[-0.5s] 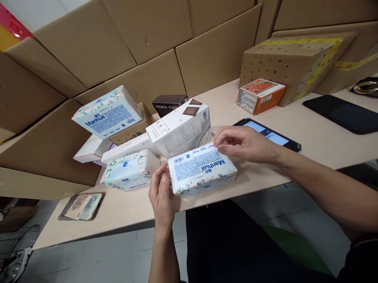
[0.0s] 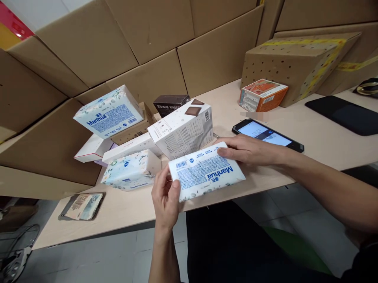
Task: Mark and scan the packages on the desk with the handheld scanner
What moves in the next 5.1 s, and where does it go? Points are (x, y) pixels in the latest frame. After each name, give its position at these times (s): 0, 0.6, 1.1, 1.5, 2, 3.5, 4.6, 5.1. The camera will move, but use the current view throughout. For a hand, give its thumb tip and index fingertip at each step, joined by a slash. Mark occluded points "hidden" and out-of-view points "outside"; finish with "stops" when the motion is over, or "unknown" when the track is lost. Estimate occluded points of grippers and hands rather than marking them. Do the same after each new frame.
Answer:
light blue Manhua tissue pack: (206, 172) (202, 170) (203, 170) (203, 169) (203, 170) (200, 175) (198, 174) (203, 171)
black and clear pen: (216, 135) (217, 136) (218, 137) (220, 126) (223, 106) (224, 144) (223, 138) (228, 126)
left hand: (176, 180)/(171, 163) (166, 182)/(172, 176) (169, 180)/(167, 166) (169, 180)/(167, 167) (169, 180)/(167, 166) (172, 183)/(175, 165) (180, 182)/(176, 164) (180, 182)/(175, 164)
right hand: (216, 154)/(212, 156) (216, 155)/(211, 148) (221, 136)/(226, 135) (220, 142)/(225, 145) (233, 115)/(227, 109) (192, 159)/(190, 155) (194, 161)/(202, 165) (197, 142)/(208, 150)

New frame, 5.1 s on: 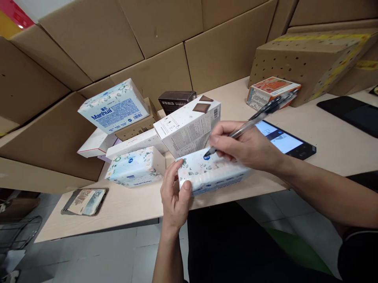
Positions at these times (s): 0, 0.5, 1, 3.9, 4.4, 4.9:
light blue Manhua tissue pack: (211, 170) (212, 167) (212, 168) (209, 165) (211, 164) (202, 172)
black and clear pen: (253, 122) (238, 124) (236, 141) stops
black handheld scanner: (281, 138) (281, 138) (281, 138) hidden (277, 136) (250, 167)
left hand: (187, 180)/(182, 161) (188, 181)/(180, 163) (189, 180)/(181, 162) (199, 183)/(182, 164) (205, 181)/(190, 162) (204, 180)/(192, 163)
right hand: (208, 139)/(219, 148) (229, 132)/(234, 129) (240, 118)/(248, 116) unknown

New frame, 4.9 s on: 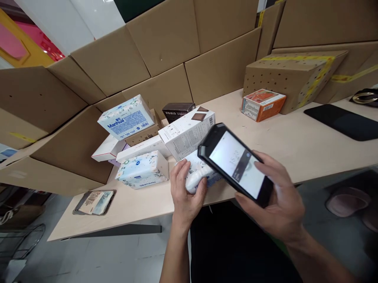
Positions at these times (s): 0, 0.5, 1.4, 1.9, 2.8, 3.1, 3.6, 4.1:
light blue Manhua tissue pack: (200, 171) (195, 174) (191, 171) stops
black handheld scanner: (237, 164) (216, 165) (214, 165) (213, 167) (210, 165) stops
left hand: (202, 179)/(190, 163) (202, 179)/(193, 165) (198, 178)/(198, 168) (196, 177)/(195, 164) stops
right hand: (238, 190)/(256, 160) (218, 183)/(228, 161) (216, 181)/(225, 157) (215, 183)/(224, 158) (212, 183)/(220, 160) (212, 182)/(219, 159) (212, 182)/(220, 158) (213, 182)/(222, 157)

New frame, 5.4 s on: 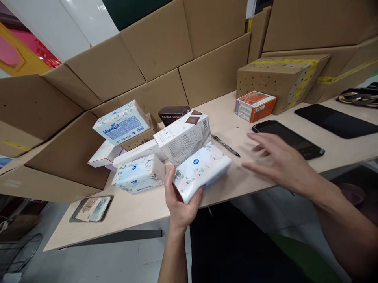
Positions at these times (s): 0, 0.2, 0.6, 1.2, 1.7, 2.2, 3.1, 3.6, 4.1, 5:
light blue Manhua tissue pack: (201, 171) (210, 183) (255, 113) (210, 116) stops
small orange and teal Binking box: (255, 106) (255, 106) (255, 106) (255, 106) (244, 109) (209, 168) (199, 166) (198, 167) (194, 168) (199, 164)
left hand: (201, 187)/(173, 166) (200, 203)/(174, 171) (186, 186)/(176, 164) (195, 179)/(190, 166) (195, 179)/(194, 169) (185, 174)/(185, 167) (185, 174)/(187, 160) (184, 183)/(187, 163) (181, 183)/(184, 166) (193, 186)/(190, 166)
right hand: (246, 163)/(245, 135) (231, 199)/(215, 147) (259, 126)/(279, 89) (221, 109)/(231, 100) (241, 110)/(254, 98) (216, 182)/(210, 155) (208, 182)/(208, 160) (207, 184)/(210, 160) (207, 179)/(208, 164) (210, 176)/(213, 155)

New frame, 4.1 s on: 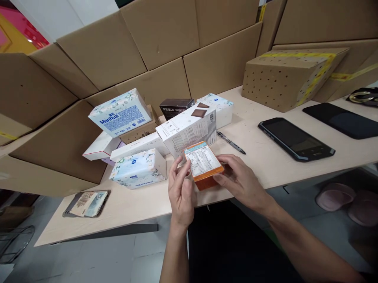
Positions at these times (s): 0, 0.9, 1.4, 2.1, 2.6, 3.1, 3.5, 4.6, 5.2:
small orange and teal Binking box: (204, 164) (211, 160) (212, 160) (214, 160) (207, 166) (206, 167) (207, 167) (210, 165) (205, 168)
left hand: (186, 180)/(189, 161) (198, 183)/(195, 162) (205, 189)/(205, 165) (197, 180)/(195, 163) (196, 184)/(196, 171) (196, 182)/(198, 172) (193, 175)/(189, 162) unknown
right hand: (212, 176)/(213, 160) (216, 173)/(220, 151) (217, 172)/(225, 150) (220, 170)/(226, 151) (223, 168)/(220, 163) (219, 168)/(219, 163) (219, 168)/(219, 163) (220, 172)/(218, 159) (219, 179)/(216, 160)

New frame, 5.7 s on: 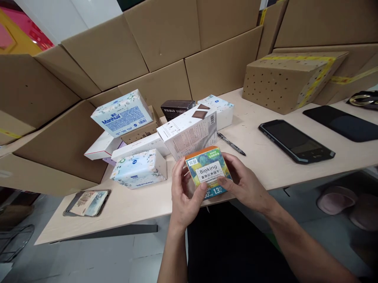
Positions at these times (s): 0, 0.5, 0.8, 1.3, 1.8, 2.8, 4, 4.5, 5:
black and clear pen: (232, 144) (232, 144) (232, 144) (233, 132) (244, 146) (239, 154) (233, 149) stops
black handheld scanner: (296, 141) (296, 141) (296, 141) (296, 141) (296, 141) (296, 141) (281, 137) (276, 138) (227, 164)
small orange and teal Binking box: (209, 172) (209, 171) (208, 171) (207, 171) (207, 171) (204, 170) (205, 168) (205, 166) (198, 170)
left hand: (204, 182)/(184, 158) (205, 179)/(185, 155) (200, 177)/(183, 155) (200, 176)/(181, 154) (200, 175)/(180, 153) (200, 175)/(180, 153) (199, 173)/(180, 153) (198, 172)/(180, 153) (196, 171)/(176, 152)
right hand: (217, 179)/(214, 155) (219, 175)/(213, 152) (226, 156)/(220, 151) (232, 134)/(237, 141) (216, 148)/(212, 149) (205, 158)/(206, 160) (272, 145)/(290, 127) (272, 147)/(287, 126) (225, 183)/(240, 155)

